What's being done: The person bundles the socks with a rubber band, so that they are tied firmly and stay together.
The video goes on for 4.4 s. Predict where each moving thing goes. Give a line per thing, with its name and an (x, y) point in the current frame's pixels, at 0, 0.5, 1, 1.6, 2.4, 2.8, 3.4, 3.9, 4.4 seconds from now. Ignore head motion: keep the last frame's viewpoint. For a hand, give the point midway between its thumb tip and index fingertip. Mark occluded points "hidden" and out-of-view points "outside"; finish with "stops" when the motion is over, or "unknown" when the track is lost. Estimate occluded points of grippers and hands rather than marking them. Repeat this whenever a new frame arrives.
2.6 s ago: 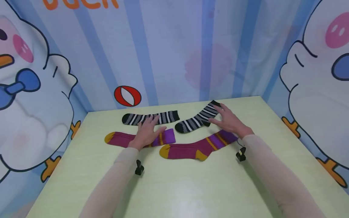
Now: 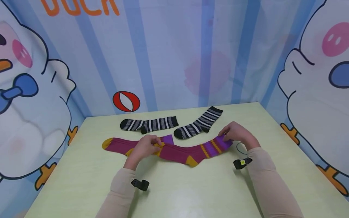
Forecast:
magenta sock with purple cuff and yellow toe: (193, 154) (186, 154) (180, 163) stops
left hand: (161, 145) (154, 144) (147, 151) (145, 156) (144, 156) (147, 158) (145, 157) stops
right hand: (217, 135) (215, 138) (212, 146) (210, 147) (211, 150) (211, 150) (210, 150) (210, 150) (207, 148)

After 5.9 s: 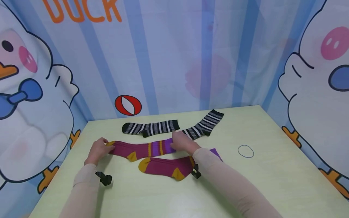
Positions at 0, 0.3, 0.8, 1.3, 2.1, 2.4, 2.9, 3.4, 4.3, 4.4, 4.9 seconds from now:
magenta sock with purple cuff and yellow toe: (139, 150) (139, 151) (139, 150) (139, 150) (139, 151) (139, 150) (138, 151) (138, 146) (165, 148) (168, 150) (176, 153)
left hand: (115, 142) (114, 142) (115, 141) (115, 140) (119, 143) (119, 143) (115, 141) (113, 135) (136, 141) (138, 143) (145, 148)
right hand: (172, 140) (171, 141) (170, 139) (168, 141) (168, 142) (167, 142) (167, 142) (169, 138) (198, 137) (200, 137) (210, 140)

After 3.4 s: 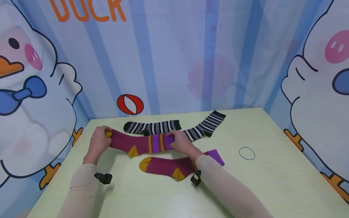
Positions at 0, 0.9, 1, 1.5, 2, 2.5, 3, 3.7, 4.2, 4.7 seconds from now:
magenta sock with purple cuff and yellow toe: (140, 145) (167, 148) (170, 149) (177, 153) (179, 159) (180, 164) stops
left hand: (115, 133) (137, 140) (140, 143) (146, 148) (148, 152) (151, 157) (150, 159) (149, 159) (149, 159) (150, 157)
right hand: (170, 138) (199, 137) (202, 138) (211, 141) (213, 145) (212, 149) (212, 152) stops

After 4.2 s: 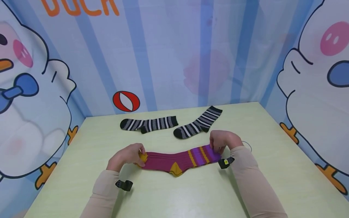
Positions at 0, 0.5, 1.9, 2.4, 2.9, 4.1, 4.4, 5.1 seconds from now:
left hand: (147, 156) (147, 154) (144, 155) (144, 155) (144, 154) (145, 152) (148, 141) (172, 129)
right hand: (210, 147) (210, 147) (210, 147) (210, 148) (210, 148) (209, 146) (206, 138) (214, 113)

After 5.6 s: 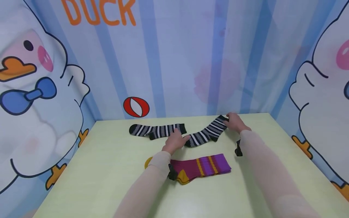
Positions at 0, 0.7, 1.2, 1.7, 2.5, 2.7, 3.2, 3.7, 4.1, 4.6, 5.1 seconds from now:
black and white striped sock: (209, 134) (209, 136) (211, 139) (212, 140) (212, 140) (212, 140) (212, 140) (212, 141) (210, 139) stops
left hand: (181, 130) (184, 136) (185, 138) (185, 138) (185, 139) (185, 139) (185, 139) (185, 139) (183, 137) stops
right hand: (221, 117) (216, 121) (219, 127) (221, 131) (223, 130) (223, 130) (222, 130) (222, 132) (221, 124) (225, 127) (226, 125)

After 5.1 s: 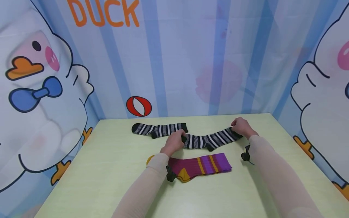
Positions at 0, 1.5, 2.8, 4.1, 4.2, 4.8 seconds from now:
black and white striped sock: (210, 141) (195, 140) (188, 165) stops
left hand: (183, 137) (170, 136) (161, 152) (159, 154) stops
right hand: (227, 125) (219, 126) (214, 153) (217, 156) stops

